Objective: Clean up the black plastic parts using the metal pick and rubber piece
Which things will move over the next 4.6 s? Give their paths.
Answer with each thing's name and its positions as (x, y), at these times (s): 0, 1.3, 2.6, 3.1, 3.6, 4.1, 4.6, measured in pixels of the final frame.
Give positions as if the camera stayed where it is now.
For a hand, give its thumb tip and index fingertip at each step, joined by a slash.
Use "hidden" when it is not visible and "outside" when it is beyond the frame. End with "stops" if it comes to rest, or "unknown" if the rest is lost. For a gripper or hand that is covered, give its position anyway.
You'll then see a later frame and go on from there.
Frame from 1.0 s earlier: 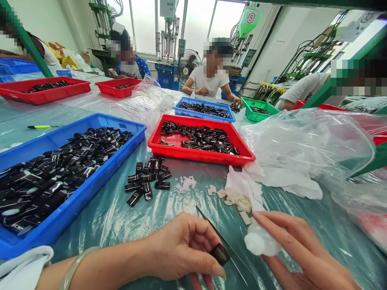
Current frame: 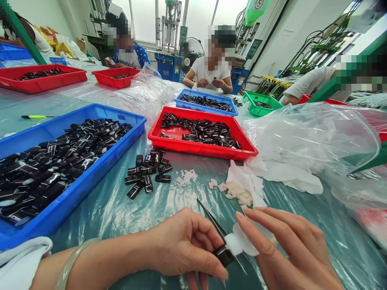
translucent squeeze bottle: (248, 239) (255, 251) (248, 244) (252, 249) (302, 224) (311, 225) (285, 240)
black plastic part: (223, 256) (225, 262) (224, 263) (224, 261) (220, 251) (218, 249) (223, 257)
left hand: (234, 279)/(224, 260) (234, 281)/(228, 271) (234, 281)/(225, 269) (235, 282)/(226, 270) (232, 279)/(223, 256) (226, 271)/(226, 254) (234, 281)/(225, 261)
right hand: (263, 237)/(237, 220) (270, 259)/(243, 235) (257, 236)/(236, 225) (263, 240)/(239, 229) (282, 221)/(287, 209) (291, 221)/(293, 213) (287, 239)/(270, 217)

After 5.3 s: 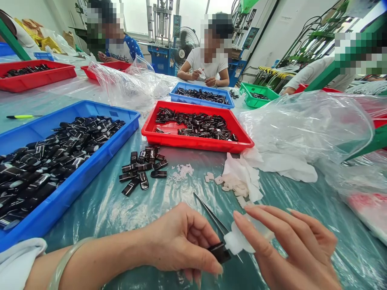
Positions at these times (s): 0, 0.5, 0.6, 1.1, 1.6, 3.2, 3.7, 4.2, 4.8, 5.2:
translucent squeeze bottle: (247, 235) (254, 240) (265, 235) (306, 216) stops
black plastic part: (220, 253) (218, 251) (216, 251) (214, 245) (210, 239) (207, 237) (206, 236) (206, 236) (206, 230) (206, 232)
left hand: (234, 276)/(222, 261) (232, 275)/(222, 256) (229, 281)/(223, 254) (221, 267)/(218, 249) (216, 253)/(214, 241) (212, 249)/(213, 244) (210, 248)/(212, 245) (211, 248)/(212, 244) (214, 244)/(207, 239) (213, 229)/(202, 235)
right hand: (260, 238)/(234, 218) (271, 240)/(240, 222) (273, 230)/(250, 212) (290, 212)/(289, 206) (281, 231)/(281, 223) unknown

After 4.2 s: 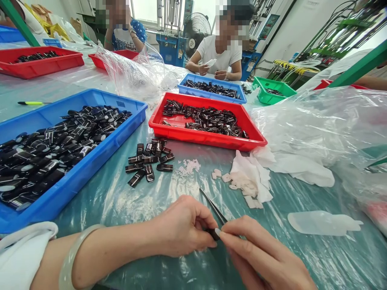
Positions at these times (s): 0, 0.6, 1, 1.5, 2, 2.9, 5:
tiny white piece: hidden hidden hidden (209, 188) (222, 226) (219, 224) hidden
left hand: (217, 246)/(219, 242) (222, 243)/(214, 236) (222, 227)/(210, 233) (222, 232)/(216, 236) (224, 238)/(228, 241) (216, 232)/(223, 241) (151, 174)/(149, 169)

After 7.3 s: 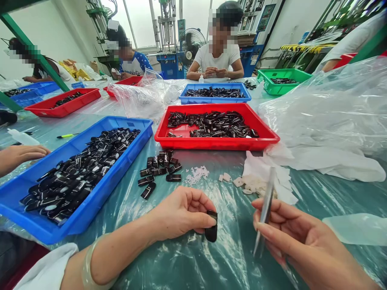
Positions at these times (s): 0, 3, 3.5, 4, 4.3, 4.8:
metal tweezers: (264, 213) (316, 247) (269, 246) (261, 241) (261, 238) (269, 228)
black plastic part: (211, 226) (223, 235) (231, 234) (233, 239) (230, 237) (227, 233)
left hand: (225, 223)/(214, 213) (229, 240)/(224, 229) (244, 243)/(231, 232) (243, 245)/(232, 233) (242, 245)/(230, 233) (238, 236)/(226, 230)
right hand: (253, 218)/(248, 206) (285, 237)/(270, 228) (234, 228)/(232, 235) (229, 233)/(225, 239) (230, 234)/(220, 240) (245, 211)/(242, 224)

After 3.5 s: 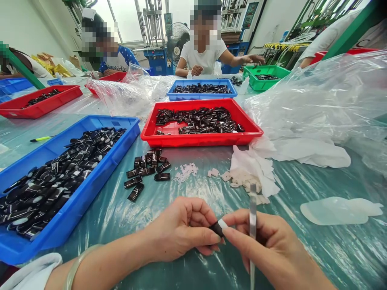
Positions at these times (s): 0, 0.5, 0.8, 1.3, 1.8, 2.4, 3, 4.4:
metal tweezers: (253, 238) (246, 233) (245, 230) (253, 220) (269, 200) (266, 201) (256, 202) (254, 203)
black plastic part: (217, 230) (220, 234) (217, 232) (213, 229) (213, 222) (217, 226) (218, 229) (217, 230)
left hand: (229, 238)/(218, 228) (228, 240)/(219, 228) (227, 240)/(217, 229) (224, 231)/(213, 226) (220, 219)/(214, 218) (219, 248)/(217, 222) (221, 252)/(218, 225) (221, 257)/(219, 229)
right hand: (220, 223)/(219, 230) (216, 228)/(212, 235) (217, 230)/(208, 236) (230, 205)/(228, 218) (246, 195)/(249, 191) (244, 197)/(250, 198) (234, 202)/(241, 204) (230, 202)/(238, 206)

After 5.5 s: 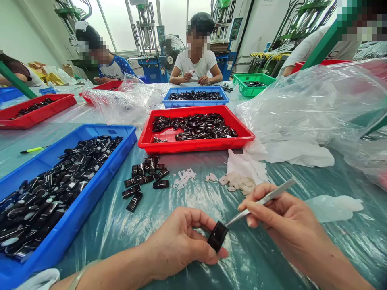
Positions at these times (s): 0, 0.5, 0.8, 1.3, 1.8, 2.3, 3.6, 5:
translucent squeeze bottle: (333, 208) (333, 208) (333, 208) (333, 208) (333, 208) (333, 208) (333, 208) (256, 226)
metal tweezers: (260, 203) (235, 214) (238, 207) (233, 202) stops
black plastic part: (218, 236) (221, 240) (220, 237) (223, 243) (222, 237) (220, 237) (219, 236) (224, 254)
small white rubber piece: hidden hidden hidden (226, 232) (232, 224) (228, 228) (225, 231) hidden
left hand: (223, 261)/(218, 232) (227, 259)/(222, 235) (225, 256)/(222, 232) (228, 260)/(226, 241) (229, 256)/(224, 234) (230, 255)/(223, 234) (230, 252)/(223, 234) (232, 279)/(226, 253)
right hand: (245, 198)/(251, 201) (234, 220)/(239, 223) (238, 220)/(237, 222) (236, 241)/(219, 229) (235, 229)/(233, 224) (236, 239)/(228, 234) (243, 242)/(237, 231) (274, 225)/(247, 209)

